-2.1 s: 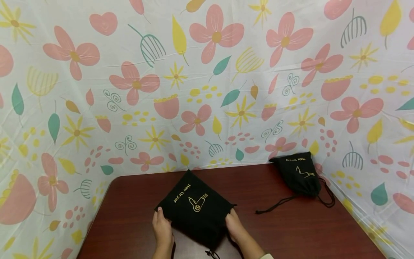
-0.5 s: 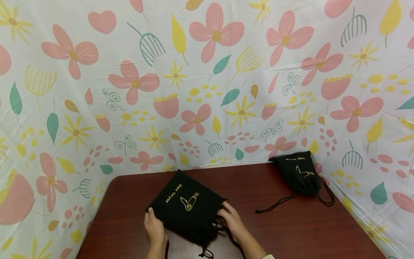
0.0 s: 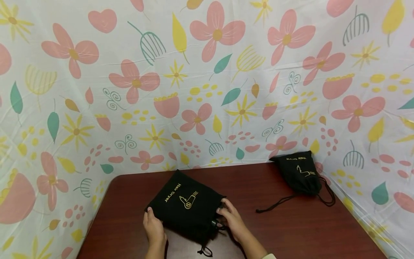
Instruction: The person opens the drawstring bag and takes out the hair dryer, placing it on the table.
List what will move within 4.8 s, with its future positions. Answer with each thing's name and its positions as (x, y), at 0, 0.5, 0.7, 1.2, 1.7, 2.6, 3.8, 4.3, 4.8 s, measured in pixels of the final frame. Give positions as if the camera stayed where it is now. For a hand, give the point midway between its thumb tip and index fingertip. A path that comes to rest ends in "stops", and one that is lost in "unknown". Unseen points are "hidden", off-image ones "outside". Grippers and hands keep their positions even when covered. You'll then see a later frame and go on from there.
black drawstring bag: (185, 206) (182, 206) (182, 206) (181, 206) (179, 206) (175, 205) (169, 206) (165, 207) (163, 210)
dark green hair dryer: (217, 222) (214, 221) (214, 221) (213, 221) (212, 222) (210, 223) (207, 225) stops
left hand: (160, 207) (156, 211) (155, 211) (154, 212) (146, 210) (141, 210) (137, 209) (130, 210) (130, 209)

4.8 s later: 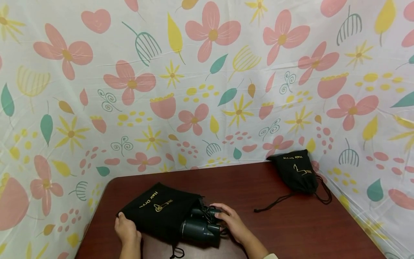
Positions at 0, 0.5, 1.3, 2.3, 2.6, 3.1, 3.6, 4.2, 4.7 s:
black drawstring bag: (160, 212) (155, 210) (156, 207) (163, 202) (162, 202) (159, 203) (152, 205) (147, 212) (142, 217)
dark green hair dryer: (203, 227) (200, 223) (201, 220) (204, 214) (204, 213) (203, 212) (202, 209) (206, 204) (211, 199)
left hand: (127, 211) (119, 217) (139, 208) (164, 209) (163, 211) (156, 212) (148, 214) (140, 220) (121, 222)
right hand: (220, 209) (221, 209) (222, 207) (224, 205) (225, 204) (225, 204) (227, 203) (231, 200) (234, 197)

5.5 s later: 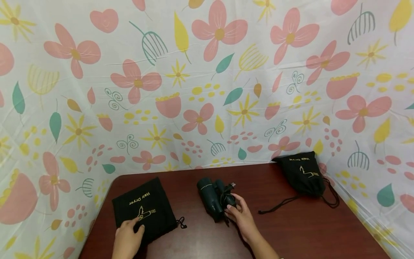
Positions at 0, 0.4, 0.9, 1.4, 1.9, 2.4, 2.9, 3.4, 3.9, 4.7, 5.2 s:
black drawstring bag: (143, 212) (143, 212) (142, 211) (138, 209) (132, 205) (129, 201) stops
dark green hair dryer: (214, 198) (214, 198) (213, 198) (211, 196) (208, 193) (204, 189) (202, 186) (201, 182) (199, 179) stops
left hand: (147, 222) (158, 231) (158, 232) (153, 225) (146, 219) (142, 214) stops
right hand: (237, 199) (236, 201) (233, 203) (232, 206) (227, 204) (224, 201) (222, 198) (218, 196) (216, 193) stops

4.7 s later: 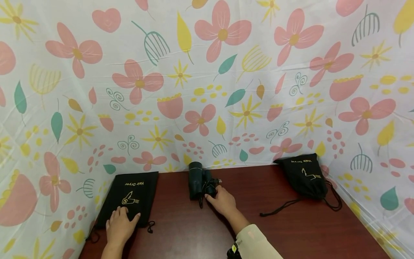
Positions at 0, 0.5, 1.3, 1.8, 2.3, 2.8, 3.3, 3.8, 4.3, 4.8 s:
left hand: (141, 213) (141, 213) (143, 211) (155, 210) (163, 217) (166, 223) (170, 225) (173, 226) (179, 227) (184, 225)
right hand: (217, 195) (219, 194) (226, 194) (238, 193) (254, 188) (273, 186) (291, 189) (308, 189) (310, 190) (306, 192)

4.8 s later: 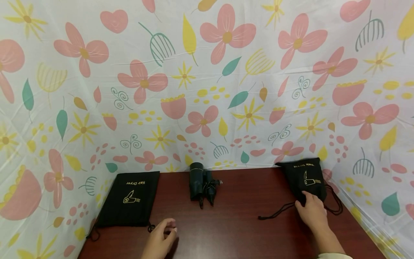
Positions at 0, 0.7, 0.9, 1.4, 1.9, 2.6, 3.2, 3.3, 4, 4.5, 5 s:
black drawstring bag: (306, 180) (305, 182) (305, 182) (302, 185) (298, 188) (291, 191) (284, 193) (282, 194) (272, 198) (263, 202) (256, 202)
left hand: (184, 225) (186, 225) (187, 226) (193, 228) (201, 229) (213, 224) (217, 223) (218, 223) (224, 227) (231, 228) (239, 228)
right hand: (307, 196) (303, 197) (302, 198) (296, 200) (290, 203) (280, 208) (270, 210) (269, 211) (257, 217) (249, 221) (243, 224)

